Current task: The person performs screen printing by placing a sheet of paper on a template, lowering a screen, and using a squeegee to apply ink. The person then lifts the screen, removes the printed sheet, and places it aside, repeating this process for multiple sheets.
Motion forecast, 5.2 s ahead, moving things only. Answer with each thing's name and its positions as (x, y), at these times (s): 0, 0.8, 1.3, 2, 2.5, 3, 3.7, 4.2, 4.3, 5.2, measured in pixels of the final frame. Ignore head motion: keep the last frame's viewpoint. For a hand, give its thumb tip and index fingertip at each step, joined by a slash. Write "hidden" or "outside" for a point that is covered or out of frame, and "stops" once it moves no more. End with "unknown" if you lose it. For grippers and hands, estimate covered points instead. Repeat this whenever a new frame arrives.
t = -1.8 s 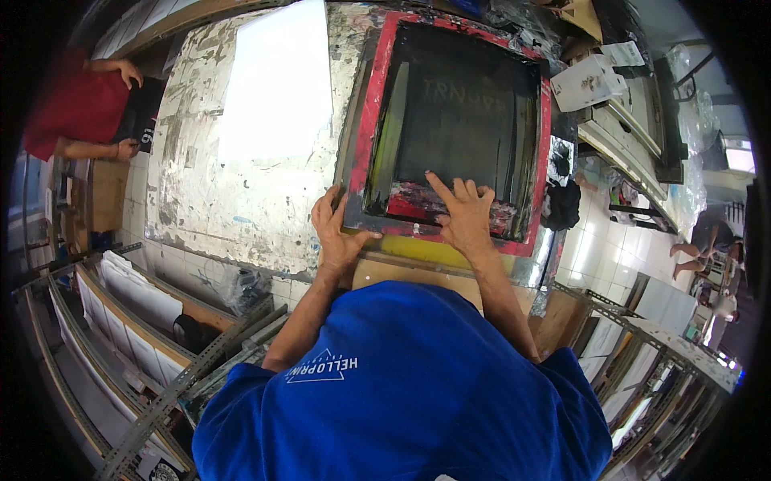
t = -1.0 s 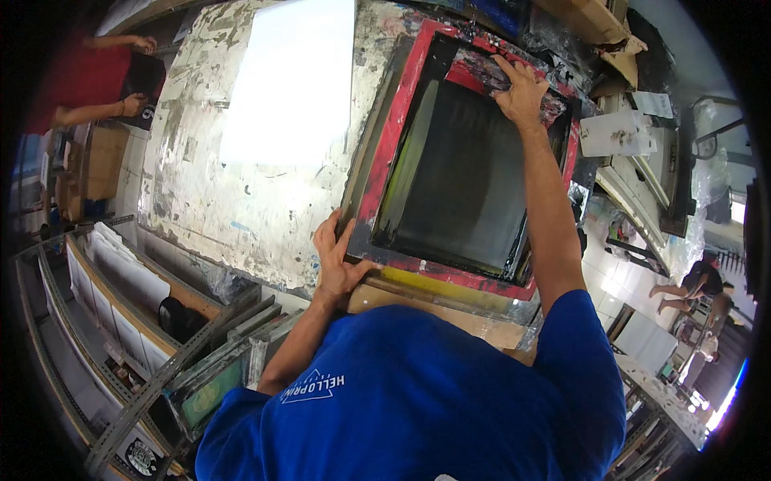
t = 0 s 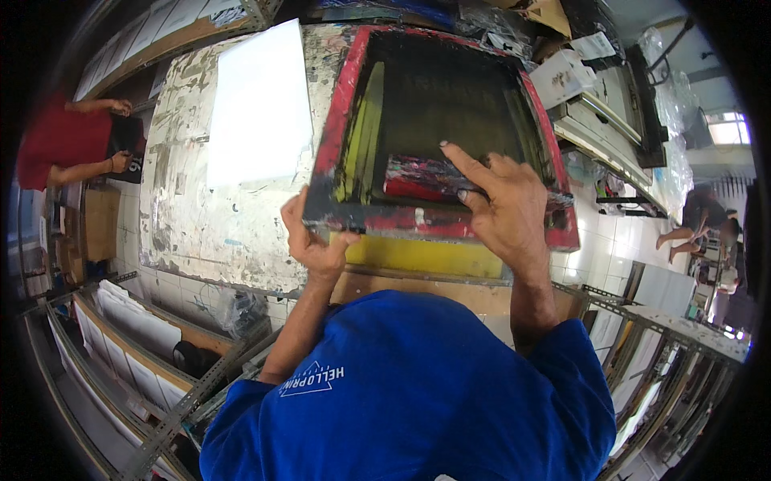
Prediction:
red screen printing frame: (440, 130) (480, 15) (490, 20) (505, 26) (458, 6) outside (471, 26) (474, 32) (472, 34) (451, 63)
ink-stained red squeegee: (464, 186) hidden hidden hidden outside outside hidden hidden hidden hidden
white paper sheet: hidden (430, 158) (430, 157) (277, 157) (189, 182) (189, 182) (189, 182) (189, 182) (189, 182) hidden
white paper sheet: (260, 108) (260, 108) (260, 108) (260, 108) (260, 108) (263, 105) (427, 141) (432, 153) (433, 153) (437, 160)
left hand: (362, 234)/(305, 188) (384, 82)/(377, 69) (378, 81)/(378, 79) (187, 182)/(186, 181) (255, 135)/(240, 126) (322, 127)/(318, 120) (435, 192)/(440, 160) (444, 208)/(450, 177) (442, 208)/(448, 176) (401, 205)/(393, 151)
right hand: (476, 192)/(454, 141) outside unknown

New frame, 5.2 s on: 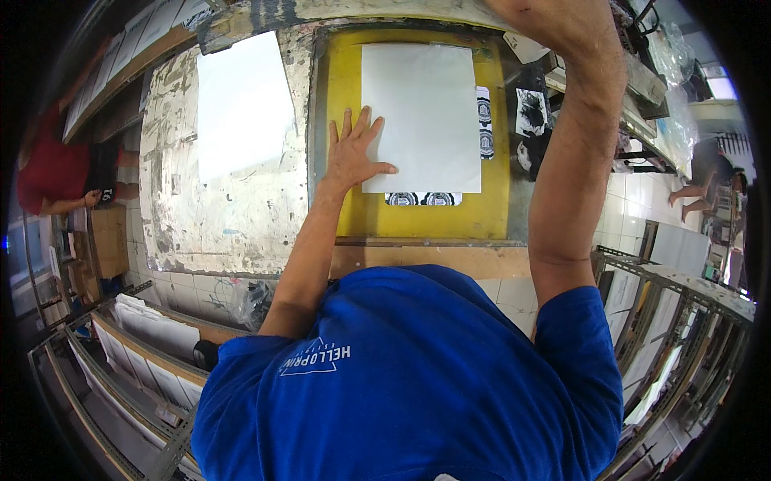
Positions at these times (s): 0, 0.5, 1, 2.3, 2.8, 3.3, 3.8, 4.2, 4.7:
red screen printing frame: (398, 8) (420, 44) (412, 103) (407, 104) (410, 103) (385, 31) outside outside outside
ink-stained red squeegee: hidden (444, 6) (430, 174) (418, 17) (428, 80) (423, 12) outside outside outside
white paper sheet: (420, 119) (412, 137) (412, 137) (412, 137) (412, 137) (412, 137) (421, 121) (422, 109) (296, 116)
left hand: (395, 173)/(380, 119) (384, 147)/(329, 94) (366, 222)/(318, 178) (367, 229)/(325, 192) (367, 230)/(314, 192) (298, 113)/(235, 90) (365, 58)/(359, 47) (353, 50)/(352, 46) (215, 153)/(215, 153)
right hand: outside (464, 14)/outside (419, 174)/(405, 142) (412, 19)/outside (437, 87)/(424, 44) (469, 44)/outside outside unknown

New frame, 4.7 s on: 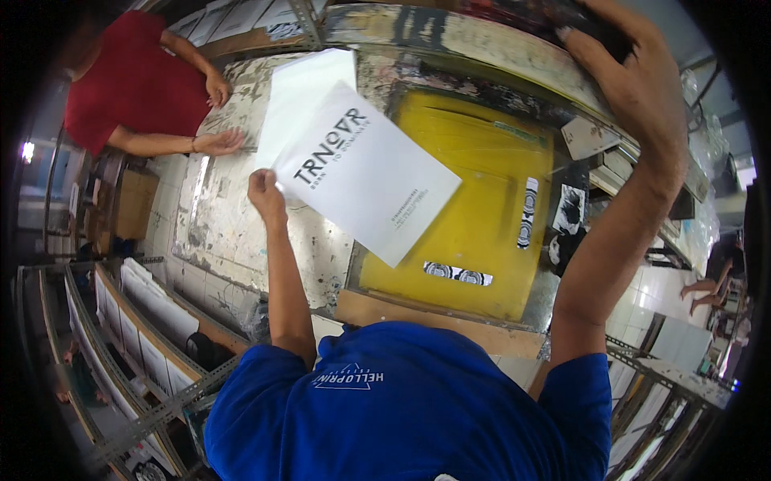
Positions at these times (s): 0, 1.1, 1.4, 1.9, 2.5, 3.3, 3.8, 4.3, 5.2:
red screen printing frame: (500, 51) (496, 53) (498, 57) (513, 81) (510, 94) (472, 183) (468, 179) stops
ink-stained red squeegee: (554, 14) (533, 16) (539, 34) hidden hidden (474, 248) (469, 222) (488, 123) (491, 168)
white paper sheet: (365, 172) (189, 161) (189, 161) (189, 161) (189, 161) hidden hidden hidden hidden
white paper sheet: (301, 90) (310, 127) (404, 172) (478, 188) (477, 198) hidden hidden hidden hidden
left hand: (270, 173)/(270, 173) (348, 152)/(351, 148) (410, 213)/(405, 189) (474, 236)/(481, 207) (474, 247)/(481, 217) (390, 278)/(360, 231) (388, 279)/(369, 243) (390, 286)/(369, 248) (391, 281)/(361, 244)
right hand: (571, 41)/outside (563, 42)/(551, 2) (558, 37)/(555, 1) (564, 32)/(551, 12) (567, 42)/(549, 14) (468, 253)/(461, 220) (462, 231)/(455, 193) (480, 130)/(473, 96) (497, 176)/(496, 134)

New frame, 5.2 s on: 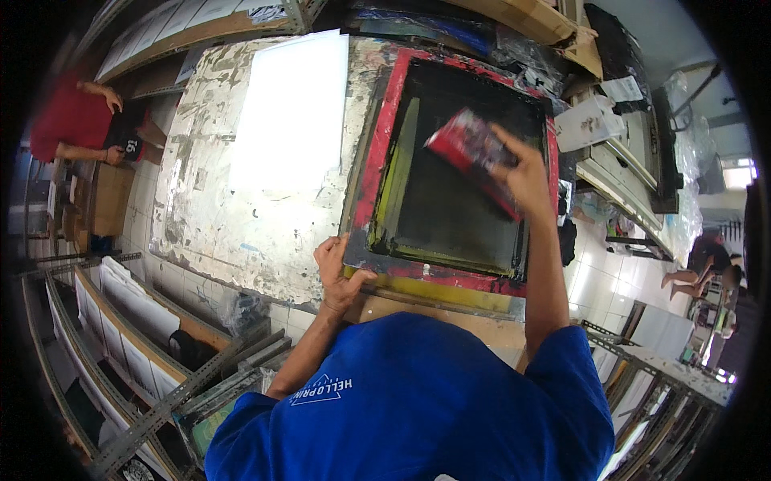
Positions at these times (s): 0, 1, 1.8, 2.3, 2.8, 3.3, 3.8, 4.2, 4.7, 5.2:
red screen printing frame: (458, 168) (542, 55) (532, 43) (514, 40) (518, 39) (521, 40) (518, 35) (538, 90) (529, 93) (524, 116)
ink-stained red squeegee: (484, 160) (521, 12) (545, 8) (557, 6) (560, 1) (561, 7) (570, 22) hidden hidden hidden
white paper sheet: hidden (480, 188) (457, 170) (284, 189) (153, 97) (153, 97) (153, 97) (153, 97) (153, 97) hidden
white paper sheet: (292, 113) (292, 113) (292, 113) (292, 113) (292, 113) (292, 110) (374, 158) (465, 178) (471, 189) (481, 202)
left hand: (378, 274)/(347, 235) (419, 103)/(413, 87) (336, 112)/(335, 113) (203, 204)/(201, 206) (333, 137)/(324, 124) (331, 139)/(325, 132) (386, 185)/(377, 161) (461, 215)/(469, 183) (464, 230)/(472, 198) (466, 215)/(467, 172)
right hand: (490, 168)/(491, 126) (594, 36)/outside (591, 29)/outside (593, 36)/outside (590, 39)/outside (604, 49)/(589, 13) (592, 30)/(587, 0) (601, 30)/outside (584, 21)/outside (590, 48)/(578, 10)

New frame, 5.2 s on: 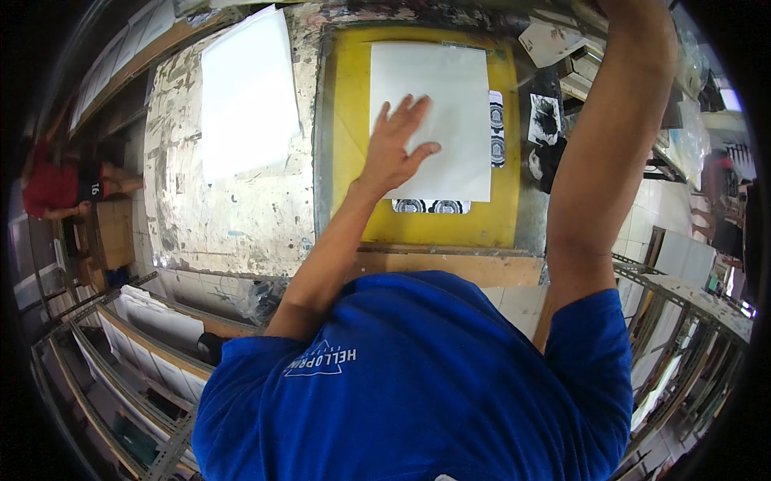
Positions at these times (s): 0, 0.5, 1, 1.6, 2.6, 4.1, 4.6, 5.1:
red screen printing frame: (422, 5) (422, 104) (424, 109) (423, 108) (424, 106) hidden outside outside
ink-stained red squeegee: hidden (439, 168) (436, 166) (436, 43) (452, 165) hidden hidden outside
white paper sheet: (430, 123) hidden hidden hidden hidden (430, 107) (317, 100) (228, 171)
left hand: (439, 148)/(429, 103) (353, 220)/(311, 179) (361, 227)/(332, 192) (366, 232)/(334, 198) (356, 223)/(314, 191) (368, 44)/(366, 42) (247, 92)/(246, 92) (176, 188)/(162, 199)
right hand: outside (435, 175)/(417, 133) (434, 179)/(414, 139) (430, 50)/(412, 18) (448, 171)/(418, 142) unknown

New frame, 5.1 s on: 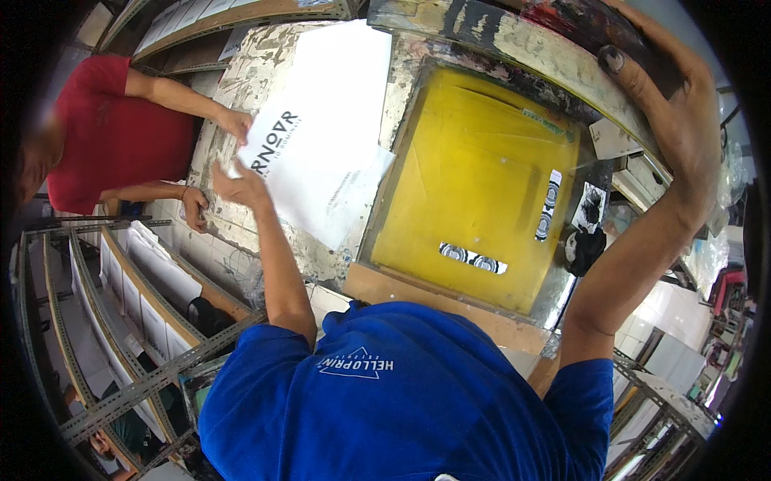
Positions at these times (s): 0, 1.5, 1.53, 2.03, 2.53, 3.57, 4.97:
red screen printing frame: (536, 51) (558, 66) (565, 71) (555, 80) (548, 95) (491, 166) (504, 164)
ink-stained red squeegee: (590, 26) hidden hidden hidden hidden (497, 199) (515, 205)
white paper sheet: (313, 166) (233, 73) (233, 73) (233, 73) (233, 73) hidden hidden
white paper sheet: (341, 75) (475, 152) (481, 155) (498, 179) (501, 185) hidden hidden
left hand: (234, 156)/(216, 160) (476, 203)/(483, 174) (480, 206)/(488, 176) (499, 237)/(508, 205) (499, 233)/(508, 194) (406, 259)/(386, 217) (414, 257)/(369, 198)
right hand: (595, 64)/(599, 13) (581, 49)/(611, 17) (585, 53)/(613, 17) (586, 45)/(612, 16) (589, 88)/(608, 36) (490, 206)/(486, 168) (526, 218)/(523, 168)

